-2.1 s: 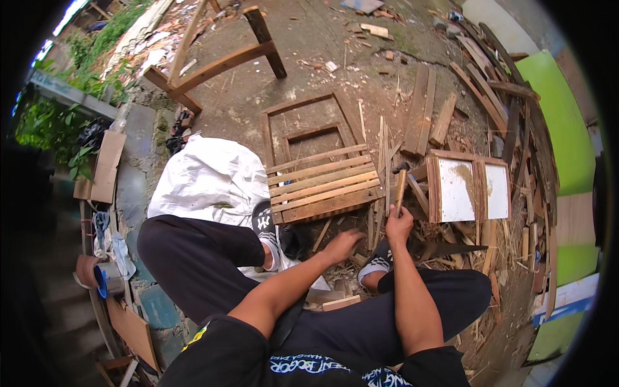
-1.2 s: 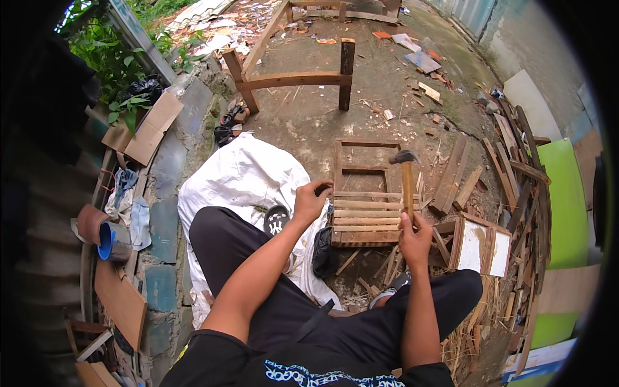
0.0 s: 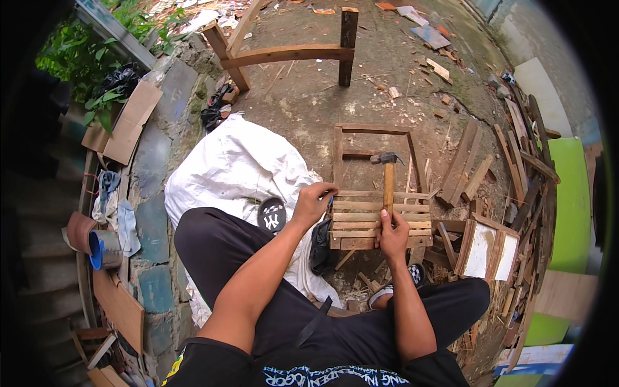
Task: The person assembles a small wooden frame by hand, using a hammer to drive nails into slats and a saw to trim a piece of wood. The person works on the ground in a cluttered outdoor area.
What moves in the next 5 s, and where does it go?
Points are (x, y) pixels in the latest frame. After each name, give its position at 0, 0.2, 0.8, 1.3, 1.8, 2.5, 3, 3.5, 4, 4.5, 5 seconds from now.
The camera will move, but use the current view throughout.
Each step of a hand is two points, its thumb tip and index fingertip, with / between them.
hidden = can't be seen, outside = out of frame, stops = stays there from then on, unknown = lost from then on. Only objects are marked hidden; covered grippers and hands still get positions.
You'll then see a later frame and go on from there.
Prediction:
claw hammer with wooden handle: (389, 187) (388, 187) (388, 187) (388, 187) (388, 186) (359, 210) (363, 209) (357, 212) (369, 203) (395, 195) (379, 210)
left hand: (334, 192)/(335, 187) (334, 192)/(335, 188) (335, 195)/(337, 189) (335, 195)/(336, 191) (336, 194)/(336, 186) (336, 194)/(330, 181) (336, 194)/(329, 183) (336, 194)/(329, 185) (334, 194)/(331, 186) (328, 172)/(333, 179) (339, 176)/(342, 186)
right hand: (383, 210)/(380, 223) (384, 211)/(380, 224) (384, 211)/(380, 224) (383, 211)/(380, 223) (384, 211)/(380, 224) (370, 237)/(370, 214) (370, 239)/(371, 215) (368, 241)/(369, 216) (376, 235)/(380, 211) (386, 230)/(384, 221) (369, 242)/(377, 223)

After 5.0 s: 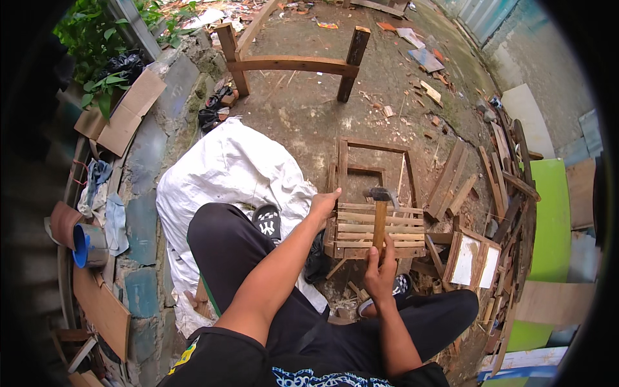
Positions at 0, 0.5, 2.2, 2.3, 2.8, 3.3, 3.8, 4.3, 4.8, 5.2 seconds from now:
claw hammer with wooden handle: (380, 221) (361, 229) (365, 228) (381, 235) (353, 232) (363, 230) (384, 228) (446, 250) (419, 264) (407, 261)
slatted wooden frame: (378, 204) (380, 207) (373, 210) (379, 213) (382, 210) (377, 210) (379, 213) (376, 207) (379, 204) (390, 180)
left hand: (339, 187)/(340, 197) (345, 196)/(344, 201) (335, 201)/(333, 207) (342, 201)/(340, 208) (343, 200)/(341, 207) (339, 200)/(337, 206) (345, 207)/(342, 204) (340, 191)/(333, 189) (342, 181)/(339, 190) (351, 156)/(348, 168)
right hand: (370, 250)/(378, 233) (359, 256)/(366, 231) (359, 257)/(369, 232) (369, 261)/(383, 240) (357, 261)/(360, 235) (358, 259)/(370, 235) (382, 256)/(395, 235) (436, 270)/(456, 259) (417, 278)/(427, 271) (407, 272)/(416, 267)

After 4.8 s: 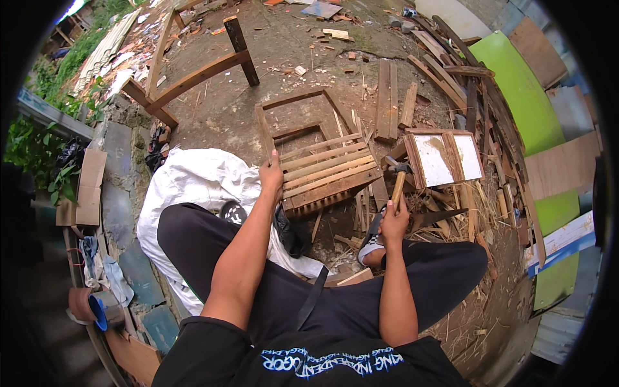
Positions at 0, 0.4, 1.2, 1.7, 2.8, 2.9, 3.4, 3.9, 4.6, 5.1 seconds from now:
claw hammer with wooden handle: (398, 190) (387, 194) (349, 229) (340, 231) stops
slatted wooden frame: (317, 152) (306, 124) (278, 138) (278, 141) (285, 143) (294, 144) (302, 161) stops
thin wooden slat: (317, 223) (317, 223) (317, 223) (321, 217) (379, 176) (412, 151) (349, 152) (313, 166) (307, 166) (300, 167)
left hand: (273, 149)/(279, 160) (261, 124)/(269, 136) (235, 148)/(246, 155) (236, 152)/(244, 161) (244, 154)/(250, 160) (250, 154)/(257, 159) (257, 171)/(258, 172) (258, 173)/(251, 167) (261, 178)/(254, 172) (259, 178)/(254, 176)
right hand: (390, 201)/(400, 190) (383, 202)/(391, 192) (340, 216)/(345, 207) (321, 219)/(331, 213) (383, 174)/(388, 172) (412, 153)/(430, 144) (354, 148)/(357, 142) (317, 164)/(316, 167) (315, 164)/(313, 167) (341, 146)/(343, 157)

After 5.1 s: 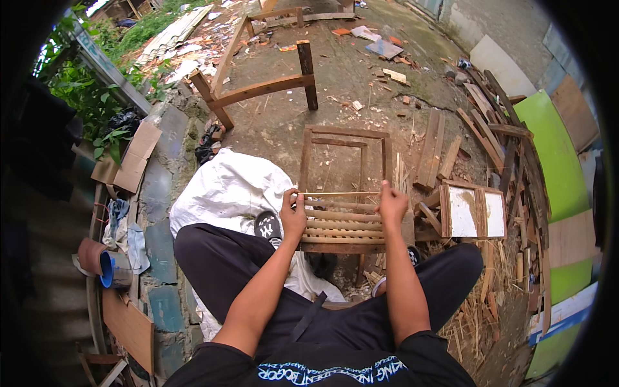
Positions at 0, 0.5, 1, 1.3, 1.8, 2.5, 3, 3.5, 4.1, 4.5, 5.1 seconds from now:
slatted wooden frame: (344, 192) (344, 190) (345, 192) (345, 191) (345, 192) (345, 191) (344, 193) (345, 192) (347, 190) (342, 182) (337, 172)
thin wooden slat: (342, 193) (345, 193) (344, 192) (346, 192) (345, 192) (346, 199) (344, 198) (344, 198) (348, 194) (342, 180) (337, 167)
left hand: (301, 195)/(297, 192) (299, 192)/(297, 189) (297, 194)/(296, 190) (298, 193)/(294, 189) (297, 194)/(294, 188) (298, 193)/(295, 190) (298, 193)/(293, 194) (297, 192)/(294, 194) (302, 189)/(299, 192) (298, 174)/(293, 179) (295, 161)/(292, 167)
right hand: (381, 183)/(380, 194) (386, 193)/(390, 189) (389, 196)/(392, 194) (389, 198)/(393, 195) (390, 198)/(391, 199) (389, 198)/(389, 200) (386, 197)/(389, 199) (387, 198)/(389, 200) (393, 195)/(388, 195) (386, 184)/(378, 188) (379, 170)/(375, 178)

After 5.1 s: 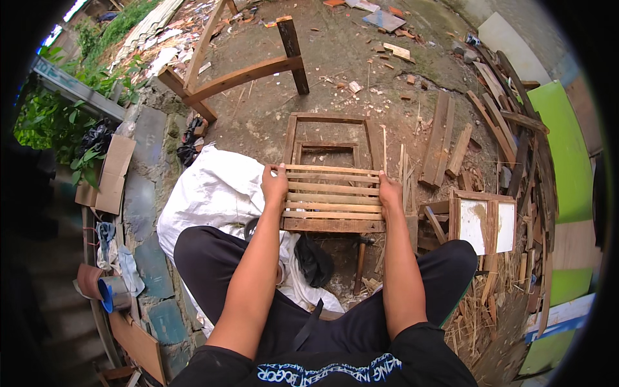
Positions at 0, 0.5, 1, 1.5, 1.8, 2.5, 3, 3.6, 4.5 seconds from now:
slatted wooden frame: (332, 174) (332, 173) (355, 175) (368, 183) (373, 177) (370, 180) (369, 180) (367, 179) (365, 175)
thin wooden slat: (332, 169) (332, 167) (354, 171) (367, 178) (374, 171) (373, 172) (373, 174) (366, 165) (372, 192)
left hand: (282, 164)/(279, 170) (282, 162)/(279, 164) (301, 166)/(301, 166) (319, 172)/(317, 170) (323, 162)/(319, 162) (321, 162)/(318, 163) (320, 165)/(318, 165) (314, 155)/(311, 161) (338, 89)/(322, 81)
right hand: (380, 170)/(376, 177) (381, 169)/(375, 174) (408, 172)/(401, 177) (417, 186)/(411, 191) (429, 185)/(428, 185) (349, 260)/(352, 253) (350, 259)/(351, 251) (347, 266)/(346, 264) (490, 257)/(494, 250)

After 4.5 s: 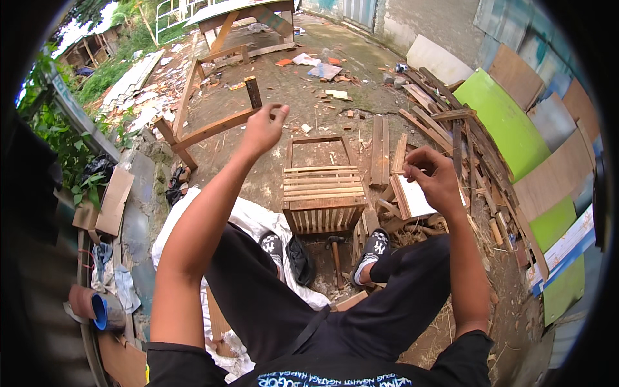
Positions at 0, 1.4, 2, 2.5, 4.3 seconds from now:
thin wooden slat: (320, 168) (317, 187) (317, 188) (317, 187) (316, 183)
left hand: (288, 107)/(279, 108) (348, 175)/(349, 173) (348, 175)/(349, 174) (348, 175)/(349, 174) (355, 173)/(352, 171)
right hand: (406, 168)/(407, 163) (359, 172)/(359, 167) (359, 173)/(359, 168) (359, 174)/(359, 169) (368, 258)/(362, 251)

